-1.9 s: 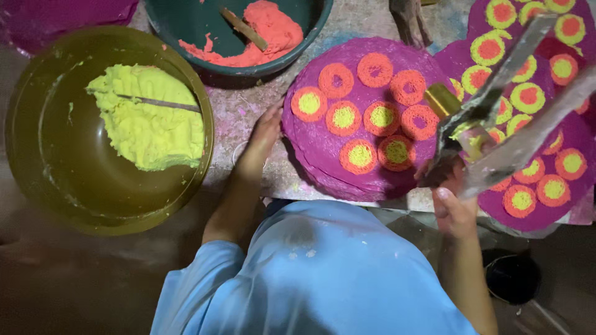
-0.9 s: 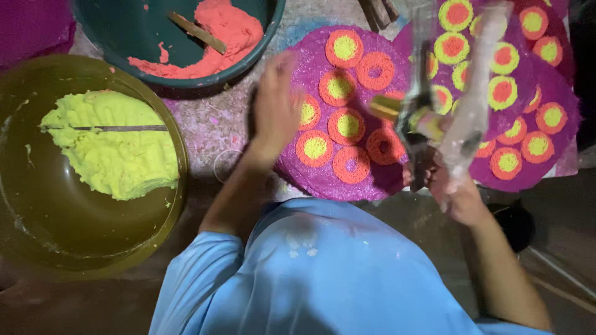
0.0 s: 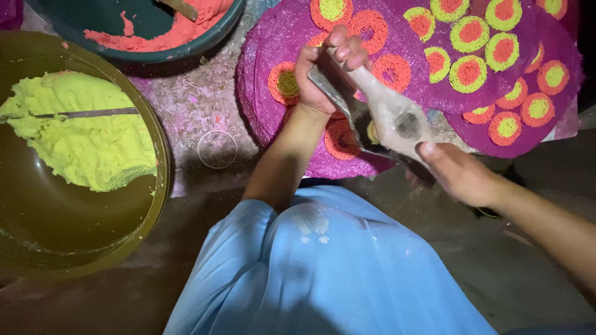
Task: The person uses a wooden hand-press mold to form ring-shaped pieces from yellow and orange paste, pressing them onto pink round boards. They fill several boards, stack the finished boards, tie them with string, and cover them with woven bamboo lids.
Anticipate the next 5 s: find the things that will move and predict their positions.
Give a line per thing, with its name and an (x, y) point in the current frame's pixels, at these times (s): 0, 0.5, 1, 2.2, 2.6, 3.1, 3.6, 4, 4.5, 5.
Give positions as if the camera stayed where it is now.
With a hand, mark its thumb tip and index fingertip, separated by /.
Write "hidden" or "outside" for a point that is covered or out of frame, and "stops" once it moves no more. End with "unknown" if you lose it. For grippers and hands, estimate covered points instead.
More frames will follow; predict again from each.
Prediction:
hand-press mold with brass cylinder: (386, 116) (380, 118) (436, 95) (445, 33) outside outside outside outside outside outside
left hand: (314, 49)/(331, 46) (310, 40)/(332, 41) (376, 11)/(393, 11) outside outside outside outside (217, 134)/(221, 125) (226, 165)/(218, 144) (285, 208)/(279, 204)
right hand: (425, 145)/(408, 176) (416, 145)/(390, 163) (473, 124)/(449, 152) (480, 56)/(465, 99) (474, 13)/(446, 57) outside/(440, 30) outside outside outside (384, 184)/(390, 187)

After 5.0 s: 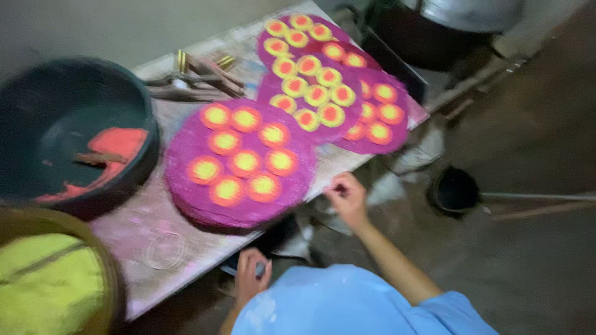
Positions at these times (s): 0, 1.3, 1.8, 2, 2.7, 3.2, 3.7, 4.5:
metal wok lid: (470, 9) (470, 9) outside outside outside outside outside outside
left hand: (270, 263)/(263, 261) (320, 153)/(305, 146) (360, 146)/(341, 153) (421, 135)/(400, 147) (451, 115)/(432, 117) (444, 111)/(431, 110) (431, 83)/(421, 78) outside
right hand: (326, 191)/(332, 190) outside outside unknown

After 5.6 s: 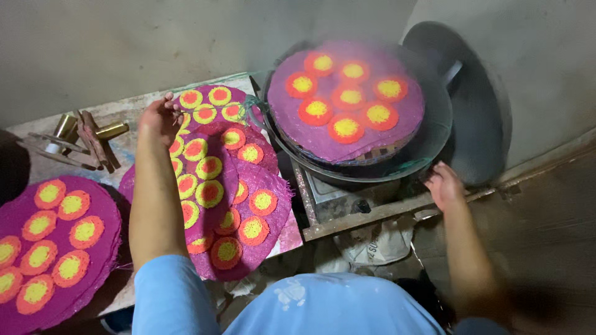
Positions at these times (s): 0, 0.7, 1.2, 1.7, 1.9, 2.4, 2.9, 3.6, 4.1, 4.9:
pink mat with eight orange-rimmed cakes: (346, 100) (344, 89) outside outside outside outside outside outside outside outside
round woven bamboo tray: (377, 154) (376, 141) (457, 38) outside outside outside outside outside hidden hidden
steamer rack stack with string handles: (346, 112) (351, 105) (382, 48) outside outside outside outside outside outside outside
left hand: (165, 89)/(172, 88) outside unknown
right hand: (437, 160)/(433, 159) (423, 58)/(417, 57) outside (177, 80)/(173, 81) (75, 199)/(68, 202) outside outside outside outside outside

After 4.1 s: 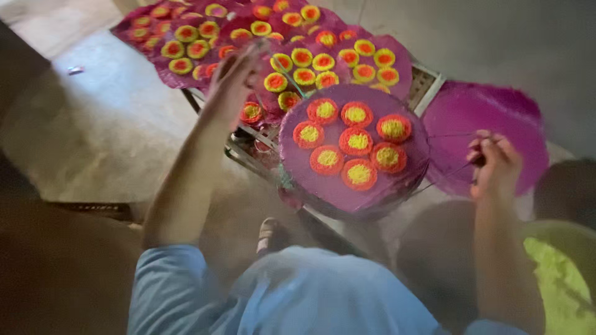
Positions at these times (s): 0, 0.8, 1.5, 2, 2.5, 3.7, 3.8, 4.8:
pink mat with eight orange-rimmed cakes: (354, 146) (350, 171) (346, 162) (370, 52) (347, 57) stops
round woven bamboo tray: hidden hidden (331, 171) (331, 171) (331, 171) (536, 225) (509, 204) (509, 204)
steamer rack stack with string handles: (354, 158) (317, 138) stops
small purple plastic cup: hidden hidden hidden hidden hidden (306, 90) (306, 90) (296, 139)
small orange plastic cup: hidden hidden hidden hidden hidden (370, 173) (370, 173) (306, 152)
small pink plastic cup: hidden hidden hidden hidden hidden (273, 169) (273, 169) (295, 139)
left hand: (254, 52)/(262, 50) (284, 141)/(285, 131) (290, 116)/(288, 113) outside (309, 64)/(316, 74) (265, 116)/(270, 102) (279, 112)/(283, 93) (284, 150)/(311, 113)
right hand: (486, 142)/(481, 139) (411, 180)/(423, 176) (411, 153)/(412, 150) (454, 61)/(452, 60) (421, 162)/(438, 163) (521, 253)/(571, 286) (445, 213)/(480, 218) (282, 145)/(302, 124)

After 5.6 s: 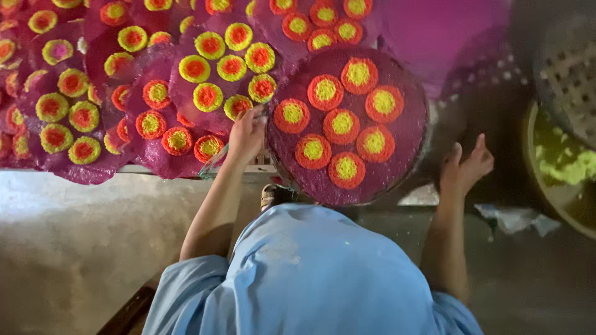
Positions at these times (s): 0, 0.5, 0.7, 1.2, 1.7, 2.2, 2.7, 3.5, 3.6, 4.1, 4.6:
pink mat with eight orange-rimmed cakes: (345, 126) (345, 126) (341, 109) (269, 56) (38, 77) (23, 119) stops
round woven bamboo tray: hidden hidden hidden (89, 52) (89, 52) (89, 52) (304, 122) (534, 74) (511, 69) stops
small green plastic cup: hidden hidden hidden hidden hidden hidden hidden (269, 140) (269, 140) (262, 142) (330, 179)
small magenta plastic cup: hidden hidden hidden hidden hidden hidden hidden (371, 81) (371, 81) (383, 136) (347, 188)
small dark translucent cup: hidden hidden hidden hidden hidden hidden hidden (363, 182) (363, 182) (363, 182) (340, 186)
left hand: (264, 118)/(262, 106) (279, 82)/(275, 76) (279, 76)/(275, 73) (202, 43)/(198, 40) outside (98, 110)/(103, 101) (262, 130)/(263, 117) (279, 157)/(272, 116) (276, 164)/(271, 122) (265, 160)/(264, 127) (323, 191)/(344, 158)
right hand: (456, 141)/(473, 138) (411, 106)/(416, 104) (412, 100)/(419, 98) (355, 18)/(351, 19) (54, 12)/outside (215, 86)/(214, 68) (414, 160)/(422, 156) (595, 135)/outside (471, 96)/(516, 87) (376, 142)/(393, 119) (329, 197)/(362, 169)

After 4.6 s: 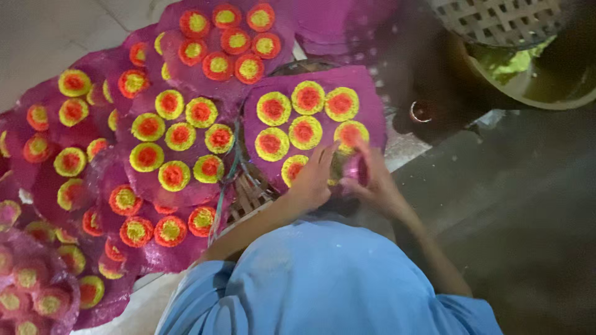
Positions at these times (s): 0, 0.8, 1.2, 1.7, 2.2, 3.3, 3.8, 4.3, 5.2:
pink mat with eight yellow-rimmed cakes: (312, 126) (312, 126) (314, 124) (311, 107) (190, 94) (42, 216) stops
round woven bamboo tray: (307, 67) (307, 67) (307, 67) (307, 67) (307, 67) (305, 131) (440, 23) outside outside
small magenta plastic cup: (359, 167) (426, 107) (428, 99) stops
small blue plastic cup: hidden hidden hidden hidden hidden hidden (265, 143) (260, 143) (334, 165)
small pale green plastic cup: hidden hidden hidden hidden hidden hidden (327, 63) (327, 63) (358, 168)
left hand: (336, 182)/(337, 142) (249, 139)/(234, 126) (247, 123)/(239, 121) (255, 99)/(245, 94) (111, 137)/(105, 129) (259, 160)/(251, 147) (274, 105)/(260, 77) (269, 156)/(251, 128) (334, 180)/(333, 142)
right hand: (345, 184)/(358, 142) (412, 113)/(435, 84) (366, 74)/(373, 63) (373, 58)/(374, 56) (214, 5)/outside (396, 115)/(399, 112) (522, 38)/(525, 36) (390, 54)/(411, 29) (346, 182)/(353, 147)

